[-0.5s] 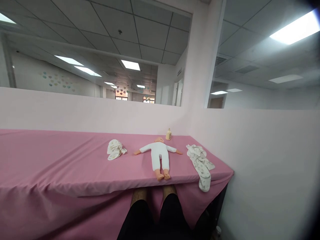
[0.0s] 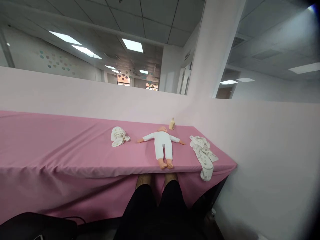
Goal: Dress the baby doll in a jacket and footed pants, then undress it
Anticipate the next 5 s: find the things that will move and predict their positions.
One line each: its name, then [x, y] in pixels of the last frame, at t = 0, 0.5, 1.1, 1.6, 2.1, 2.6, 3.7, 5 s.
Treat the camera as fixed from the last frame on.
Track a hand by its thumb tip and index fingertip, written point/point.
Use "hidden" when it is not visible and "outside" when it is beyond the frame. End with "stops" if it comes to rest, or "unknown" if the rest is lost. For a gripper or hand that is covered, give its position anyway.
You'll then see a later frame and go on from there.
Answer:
white baby pants with colorful print: hidden [203, 194] [178, 182] [173, 152] [163, 152] [160, 151] [165, 138] [130, 140]

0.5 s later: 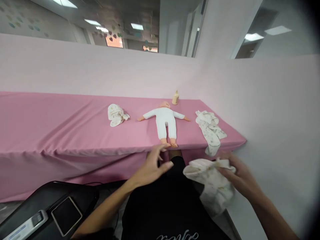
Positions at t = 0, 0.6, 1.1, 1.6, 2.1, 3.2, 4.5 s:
white baby pants with colorful print: [211, 181] [182, 170] [177, 136] [164, 135] [161, 133] [166, 117] [127, 119]
left hand: [171, 165]/[169, 145] [157, 156]/[161, 151] [160, 131]/[156, 136] [163, 135]/[163, 135] [154, 125]/[154, 129] unknown
right hand: [218, 166]/[219, 163] [197, 161]/[198, 161] [187, 121]/[191, 119] [168, 134]/[167, 123] [162, 128]/[162, 123] [170, 98]/[170, 97] [179, 137]/[178, 140]

